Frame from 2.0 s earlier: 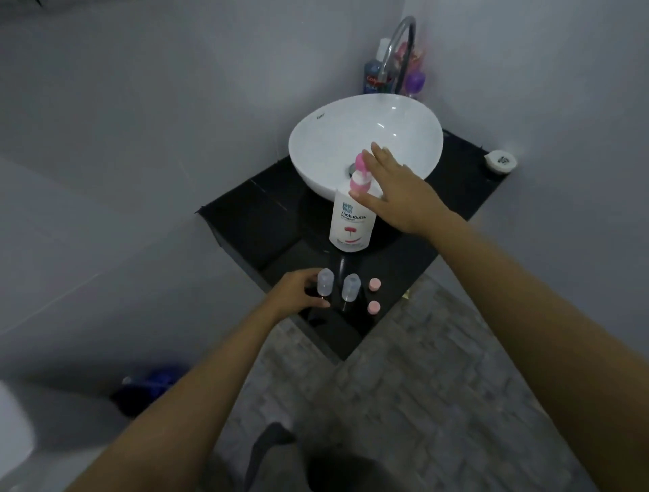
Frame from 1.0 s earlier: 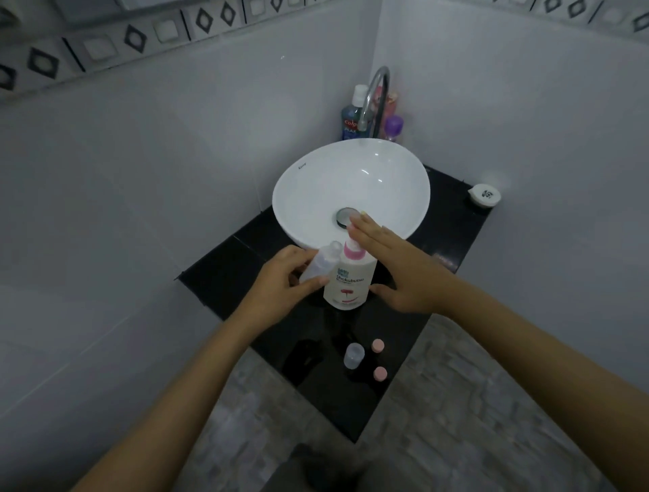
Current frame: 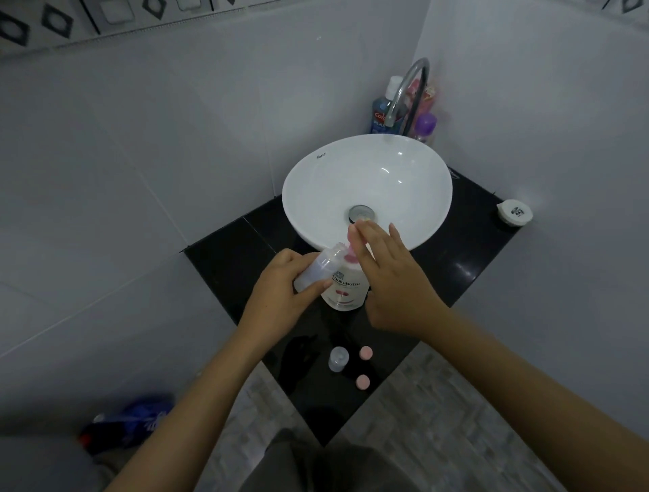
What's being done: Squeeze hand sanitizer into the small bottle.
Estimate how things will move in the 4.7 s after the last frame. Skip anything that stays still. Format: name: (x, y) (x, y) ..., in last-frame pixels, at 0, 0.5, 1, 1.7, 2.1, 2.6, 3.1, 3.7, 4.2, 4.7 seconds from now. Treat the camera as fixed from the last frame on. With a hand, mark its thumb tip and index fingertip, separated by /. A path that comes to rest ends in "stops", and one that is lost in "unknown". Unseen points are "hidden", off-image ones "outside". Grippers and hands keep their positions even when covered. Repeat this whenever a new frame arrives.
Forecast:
small clear plastic bottle: (319, 268) (316, 262) (316, 263) (316, 263) (312, 262) (307, 259) (308, 255) stops
left hand: (329, 278)/(325, 248) (326, 269)/(322, 237) (328, 270)/(324, 240) (328, 271)/(324, 240) (328, 269)/(324, 239) (317, 267)/(318, 239) (314, 263)/(316, 236) (322, 262)/(321, 235) stops
right hand: (368, 301)/(352, 232) (359, 300)/(350, 231) (336, 278)/(347, 224) (335, 268)/(346, 223) (331, 262)/(346, 225) (327, 268)/(343, 233) (329, 261)/(348, 218) (341, 264)/(351, 221) (333, 269)/(349, 233) (331, 264)/(353, 225)

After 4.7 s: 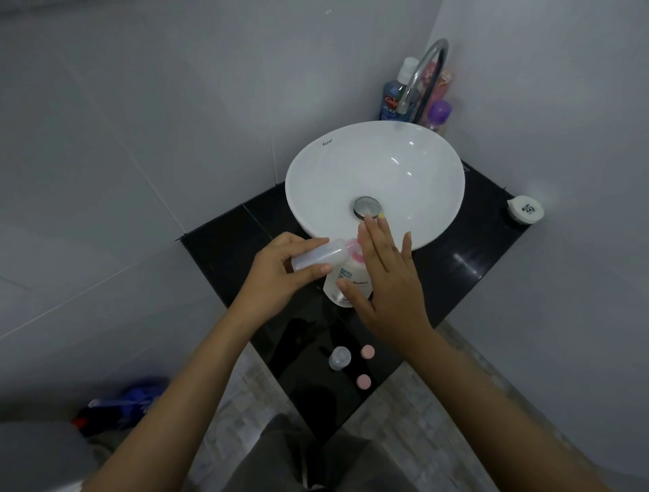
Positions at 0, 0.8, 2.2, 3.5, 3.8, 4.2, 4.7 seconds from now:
right hand: (339, 266)/(363, 223) (332, 270)/(358, 221) (335, 270)/(360, 231) (329, 268)/(361, 223) (329, 276)/(358, 232) (328, 266)/(359, 223) (330, 272)/(357, 227)

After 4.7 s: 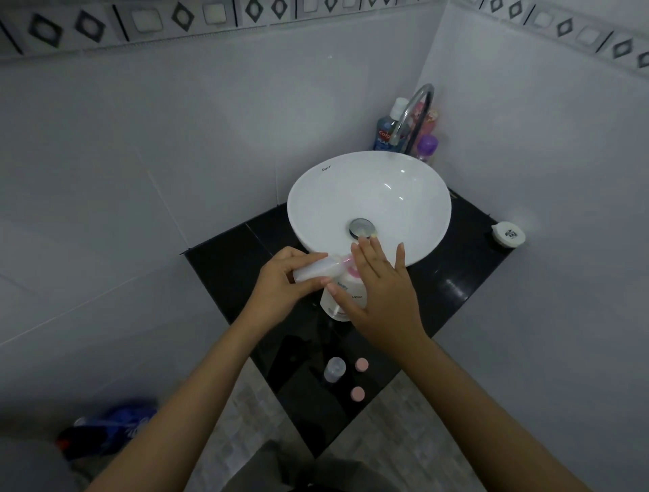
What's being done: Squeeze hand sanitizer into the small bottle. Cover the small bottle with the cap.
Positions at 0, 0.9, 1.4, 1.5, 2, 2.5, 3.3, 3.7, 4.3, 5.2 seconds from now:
small clear plastic bottle: (319, 269) (317, 265) (318, 265) (319, 264) (325, 269) (329, 280) (294, 359) (297, 369) (319, 361) (333, 353)
small pink cap: (358, 394) (358, 394) (358, 394) (358, 394) (358, 394) (358, 394) (358, 394) (357, 393) (379, 360) (367, 352)
left hand: (326, 275)/(326, 249) (323, 272)/(323, 245) (324, 272)/(330, 251) (325, 271)/(330, 251) (329, 277)/(333, 260) (331, 283)/(336, 268) (298, 367)/(296, 343) (300, 381)/(301, 354) (323, 374)/(325, 343) (329, 346)/(341, 333)
right hand: (328, 279)/(353, 240) (326, 276)/(355, 234) (328, 283)/(353, 246) (328, 281)/(353, 240) (358, 247)/(365, 222) (357, 258)/(357, 232) (374, 372)/(373, 366) (349, 395)/(360, 379) (380, 358)/(375, 346) (372, 339)/(366, 319)

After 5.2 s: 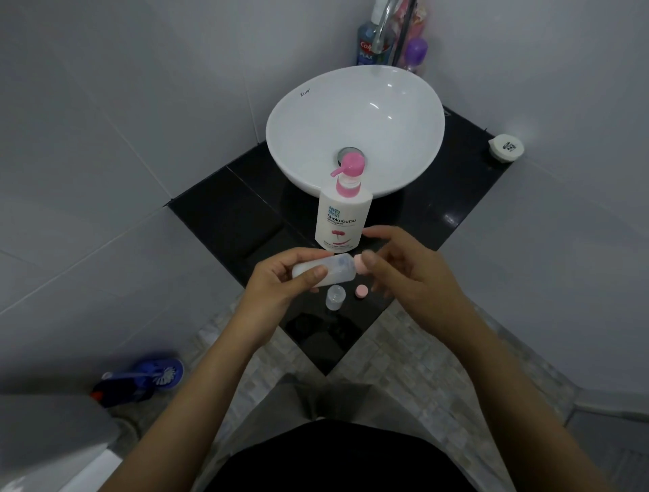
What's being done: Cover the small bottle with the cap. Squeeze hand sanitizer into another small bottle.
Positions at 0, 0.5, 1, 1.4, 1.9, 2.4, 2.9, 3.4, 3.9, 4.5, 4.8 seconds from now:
small clear plastic bottle: (327, 271) (328, 270) (328, 268) (327, 268) (320, 300) (313, 307) stops
small clear plastic bottle: (335, 297) (335, 297) (335, 297) (335, 297) (335, 297) (335, 297) (335, 297) (335, 297) (335, 297) (314, 237) (314, 205)
small pink cap: (361, 264) (365, 264) (363, 259) (362, 258) (333, 286) (313, 298) stops
left hand: (323, 267)/(334, 253) (326, 266)/(337, 252) (324, 262)/(336, 251) (323, 267)/(334, 248) (332, 315)/(331, 287) (321, 316)/(318, 297) (346, 309)/(328, 269) (339, 305)/(325, 270) (342, 306)/(334, 286) (323, 245)/(314, 222) (326, 211)/(317, 191)
right hand: (364, 251)/(358, 236) (368, 248)/(365, 260) (360, 258)/(360, 256) (359, 256)/(353, 253) (345, 263)/(343, 247) (379, 259)/(367, 256) (387, 259)/(373, 258) (395, 262)/(378, 259) (392, 265)/(374, 264) (398, 206)/(385, 205) (364, 130)/(364, 125)

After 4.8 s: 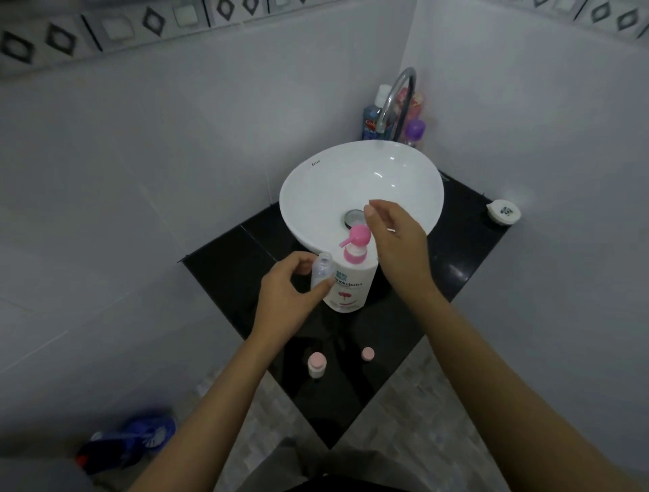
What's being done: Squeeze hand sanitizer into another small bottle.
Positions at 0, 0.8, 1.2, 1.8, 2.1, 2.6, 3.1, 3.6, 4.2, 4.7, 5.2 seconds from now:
small clear plastic bottle: (322, 273) (321, 266) (327, 267) (324, 264) (318, 258) (315, 257) stops
left hand: (334, 279)/(326, 259) (335, 272)/(329, 252) (339, 272)/(334, 248) (336, 270)/(326, 241) (334, 261)/(324, 240) (329, 260)/(322, 242) stops
right hand: (369, 207)/(369, 201) (359, 222)/(345, 216) (360, 224)/(345, 219) (360, 224)/(344, 218) (359, 224)/(344, 221) (361, 226)/(343, 223) (360, 231)/(343, 227) (361, 227)/(346, 224) (359, 229)/(343, 224) (359, 233)/(345, 224) (359, 230)/(347, 220)

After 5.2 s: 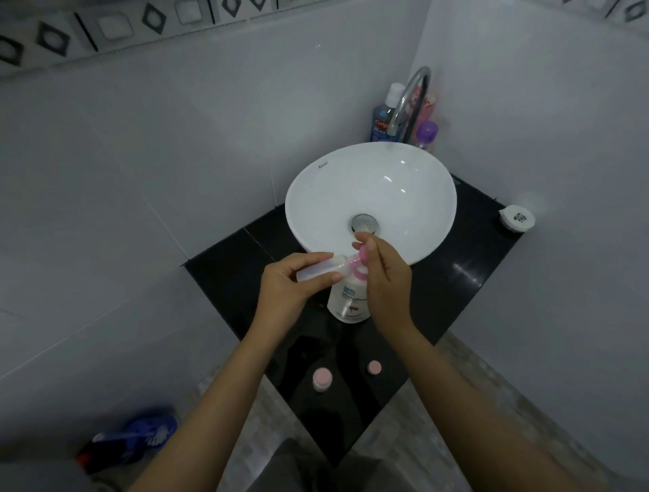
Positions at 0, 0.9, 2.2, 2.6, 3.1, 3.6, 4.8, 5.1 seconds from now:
small clear plastic bottle: (323, 270) (323, 270) (322, 273) (323, 269) (322, 273) (322, 281) (323, 286) (322, 292)
left hand: (335, 274)/(330, 253) (336, 274)/(332, 255) (336, 278)/(330, 258) (335, 273)/(331, 252) (335, 278)/(331, 257) (333, 278)/(332, 261) (333, 282)/(333, 267) (324, 286)/(328, 272)

